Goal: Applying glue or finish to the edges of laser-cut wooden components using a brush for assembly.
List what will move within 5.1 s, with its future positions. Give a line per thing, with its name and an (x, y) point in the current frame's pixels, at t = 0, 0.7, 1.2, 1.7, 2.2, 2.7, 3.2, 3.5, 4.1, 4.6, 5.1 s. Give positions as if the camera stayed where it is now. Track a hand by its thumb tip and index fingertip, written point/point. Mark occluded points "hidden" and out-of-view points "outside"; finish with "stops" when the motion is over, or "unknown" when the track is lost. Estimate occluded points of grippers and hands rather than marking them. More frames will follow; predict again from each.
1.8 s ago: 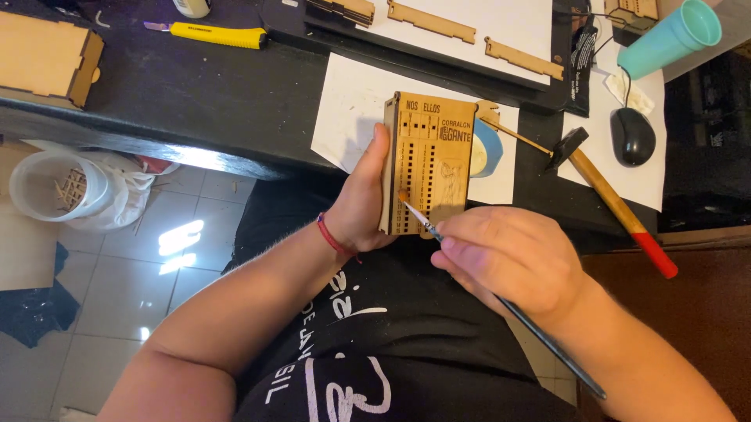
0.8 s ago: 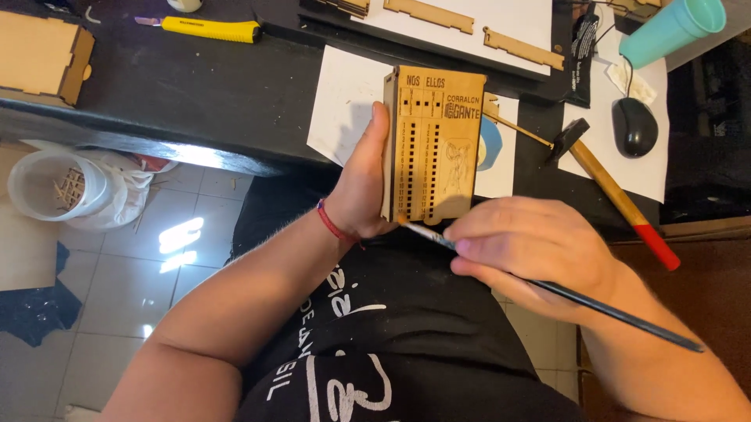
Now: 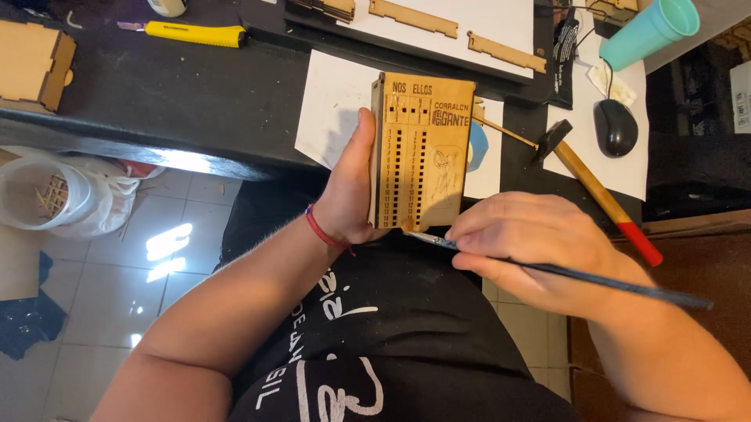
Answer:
engraved wooden scoreboard box: (422, 151) (429, 156) (433, 162) (431, 164) (433, 163) (434, 167) (442, 172) (437, 183) (437, 190) stops
long black-handled paintbrush: (555, 270) (543, 266) (581, 197) (557, 284) (563, 262) (553, 266) (561, 269) (578, 197) (587, 247) (624, 190) (611, 240)
left hand: (364, 111)/(457, 127) (369, 112)/(466, 133) (374, 117)/(463, 127) (375, 118)/(467, 146) (376, 118)/(468, 137) (378, 119)/(472, 140) (384, 125)/(468, 158) (383, 133)/(470, 164) (384, 138)/(464, 150) (385, 138)/(467, 166) (385, 137)/(468, 160)
right hand: (455, 260)/(468, 249) (441, 263)/(449, 251) (485, 177)/(497, 184) (453, 263)/(468, 258) (449, 242)/(458, 236) (445, 277)/(453, 264) (457, 253)/(468, 250) (489, 180)/(513, 193) (484, 206)/(496, 217) (507, 177)/(515, 183) (512, 203)/(521, 211)

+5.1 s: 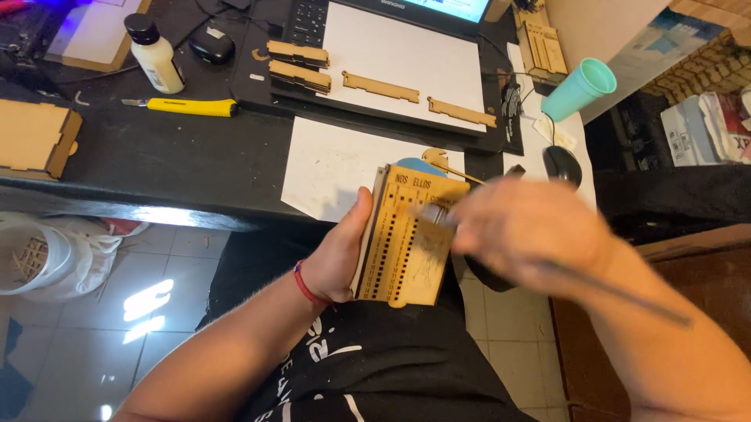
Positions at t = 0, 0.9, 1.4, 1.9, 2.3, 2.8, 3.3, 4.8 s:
engraved wooden scoreboard box: (408, 236) (406, 237) (404, 221) (404, 218) (402, 214) (406, 214) (406, 220) (407, 231)
long black-handled paintbrush: (544, 265) (574, 260) (510, 355) (535, 283) (528, 270) (521, 331) (517, 335) (538, 231)
left hand: (361, 189)/(435, 205) (360, 187)/(442, 207) (352, 178)/(440, 204) (353, 176)/(435, 195) (350, 175)/(433, 197) (353, 175)/(435, 197) (355, 178)/(437, 197) (363, 189)/(436, 205)
right hand: (466, 239)/(475, 246) (492, 236)/(497, 238) (450, 323)/(457, 314) (449, 272)/(460, 265) (468, 263)/(463, 259) (434, 302)/(471, 307) (428, 310)/(446, 305) (464, 208)/(469, 203)

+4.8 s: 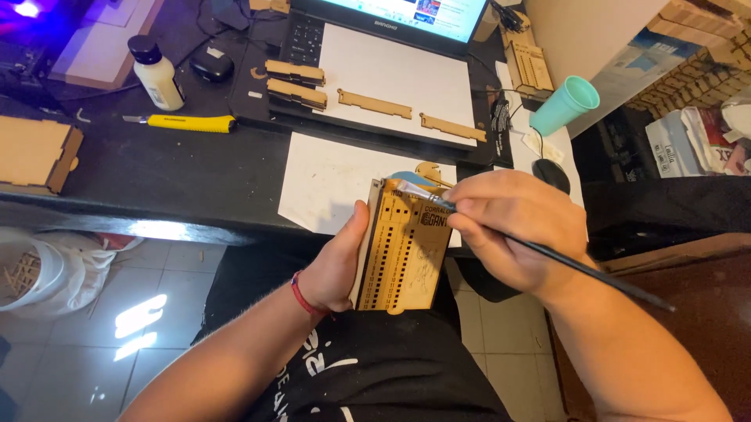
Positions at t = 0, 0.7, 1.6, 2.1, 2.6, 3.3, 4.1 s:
engraved wooden scoreboard box: (404, 245) (394, 240) (394, 232) (351, 210) (365, 226) stops
long black-handled paintbrush: (528, 244) (559, 288) (569, 329) (574, 214) (476, 220) (467, 218) (475, 193)
left hand: (361, 204)/(432, 220) (341, 197)/(418, 207) (342, 193)/(422, 202) (300, 186)/(376, 172) (326, 196)/(378, 191) (333, 196)/(384, 197) (328, 195)/(386, 196)
right hand: (459, 223)/(463, 218) (484, 259)/(492, 259) (476, 302)/(479, 287) (501, 211)/(503, 212) (443, 210)/(448, 216) (427, 206)/(435, 216) (440, 186)/(442, 190)

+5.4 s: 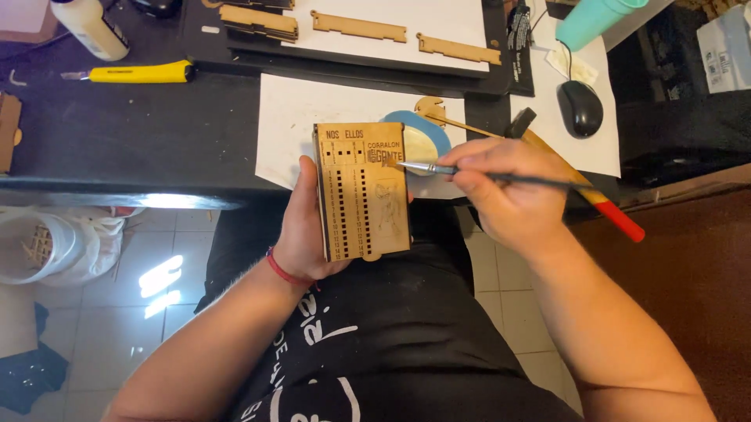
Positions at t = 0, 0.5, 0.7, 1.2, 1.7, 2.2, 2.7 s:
engraved wooden scoreboard box: (363, 190) (366, 192) (369, 194) (331, 173) (354, 171) (350, 176) (346, 171)
long black-handled paintbrush: (493, 176) (541, 245) (508, 260) (497, 136) (479, 110) (517, 126) (474, 265)
left hand: (303, 158)/(388, 147) (301, 159)/(383, 147) (307, 160)/(387, 147) (275, 156)/(359, 129) (302, 143)/(378, 134) (291, 146)/(376, 130) (281, 143)/(375, 130)
right hand: (458, 174)/(462, 169) (448, 230)/(453, 228) (421, 249)/(432, 252) (452, 145)/(466, 149) (438, 116)/(448, 138) (517, 109)/(511, 126) (427, 251)/(444, 238)

